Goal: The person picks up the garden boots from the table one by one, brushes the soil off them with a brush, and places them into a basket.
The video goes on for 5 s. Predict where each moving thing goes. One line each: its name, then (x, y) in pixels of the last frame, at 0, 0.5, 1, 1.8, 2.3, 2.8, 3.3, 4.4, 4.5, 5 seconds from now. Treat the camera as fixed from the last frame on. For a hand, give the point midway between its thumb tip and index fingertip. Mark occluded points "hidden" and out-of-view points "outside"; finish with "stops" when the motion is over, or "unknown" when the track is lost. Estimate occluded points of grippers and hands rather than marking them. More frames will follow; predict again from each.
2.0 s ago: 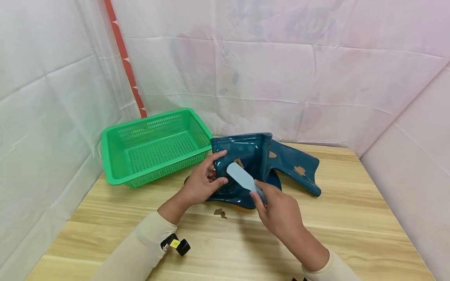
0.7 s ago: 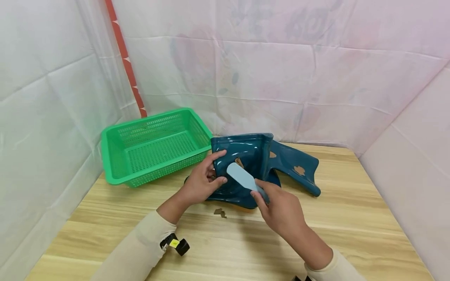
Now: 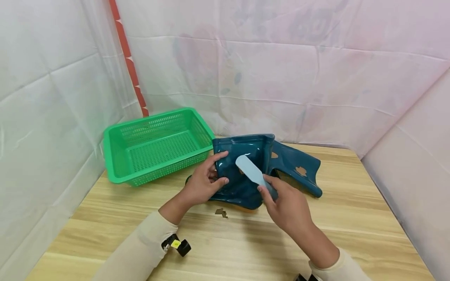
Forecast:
teal rubber boot: (242, 169) (242, 168) (243, 168) (242, 167) (238, 164) (231, 162) (229, 162) (236, 168) stops
light blue brush: (256, 176) (258, 181) (264, 180) (269, 179) (270, 180) (271, 181) (272, 181) (262, 195) (258, 200) (250, 219)
curled brown mud piece: (240, 170) (219, 255) (221, 263) stops
round brown mud piece: hidden hidden hidden hidden hidden (194, 204) (206, 211) (241, 214) stops
left hand: (232, 167) (232, 166) (235, 164) (235, 161) (233, 158) (230, 152) (226, 146) (239, 154) (237, 154) (235, 154)
right hand: (266, 185) (269, 190) (275, 190) (279, 189) (280, 190) (281, 190) (281, 190) (272, 202) (267, 207) (259, 227)

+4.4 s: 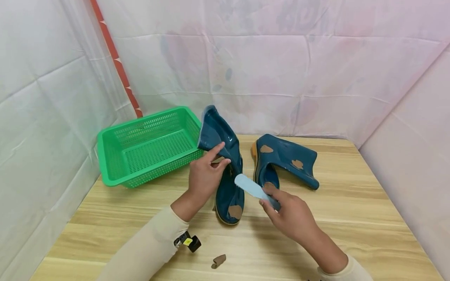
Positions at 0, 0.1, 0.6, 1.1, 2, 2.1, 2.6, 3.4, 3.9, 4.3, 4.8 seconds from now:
light blue brush: (257, 191) (253, 196) (245, 216) (255, 202) (253, 209) (252, 211) (255, 218) (252, 226) (255, 212) (263, 199) (267, 194)
round brown mud piece: (236, 212) (235, 211) (235, 211) (235, 211) (234, 212) (233, 212) (232, 214) (223, 231) (216, 243) stops
left hand: (231, 151) (229, 152) (228, 152) (232, 152) (229, 136) (232, 137) (236, 140) (239, 138) (236, 137) (233, 133) (235, 127)
right hand: (267, 198) (262, 203) (255, 223) (263, 211) (263, 217) (262, 219) (265, 223) (262, 231) (264, 219) (270, 209) (275, 204)

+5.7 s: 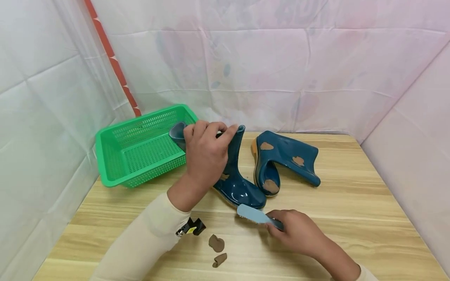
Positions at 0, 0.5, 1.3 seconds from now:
teal rubber boot: (229, 166) (227, 164) (217, 164)
long brown mud strip: (224, 177) (223, 173) (212, 177)
left hand: (236, 127) (231, 123) (216, 127)

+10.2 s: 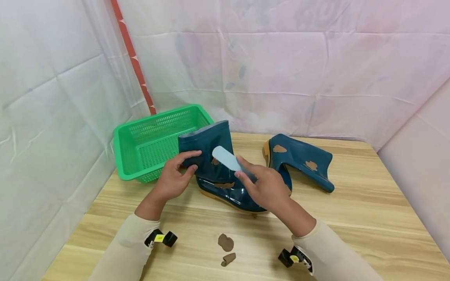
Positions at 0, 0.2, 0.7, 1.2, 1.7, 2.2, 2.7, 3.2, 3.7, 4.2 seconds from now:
light blue brush: (233, 163) (232, 171) (237, 167) (243, 180) (247, 190) (248, 194) (251, 194) (244, 205) (242, 201) (244, 196)
ragged brown mud piece: (215, 162) (216, 173) (219, 204) (212, 215) stops
left hand: (202, 161) (202, 162) (202, 162) (202, 158) (208, 150) (207, 162) (208, 166) stops
right hand: (242, 168) (239, 174) (246, 171) (251, 184) (254, 193) (255, 198) (258, 199) (249, 208) (249, 203) (251, 199)

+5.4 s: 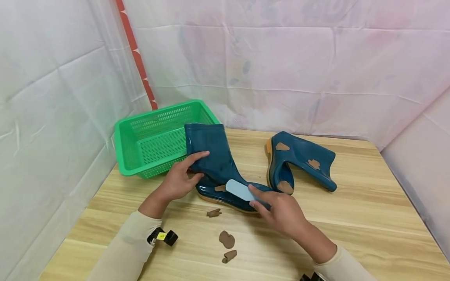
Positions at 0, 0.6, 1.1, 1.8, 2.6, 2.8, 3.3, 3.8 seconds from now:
light blue brush: (247, 194) (249, 191) (246, 205) (240, 201) (244, 200) (248, 205) (248, 197) (258, 200)
long brown mud strip: (221, 188) (223, 188) (224, 189) (222, 188) (224, 188) (230, 191) (229, 225) (225, 222)
left hand: (209, 165) (209, 166) (209, 165) (209, 165) (209, 166) (209, 165) (209, 166) (204, 155)
right hand: (254, 199) (255, 198) (252, 207) (247, 203) (250, 203) (254, 207) (257, 199) (266, 202)

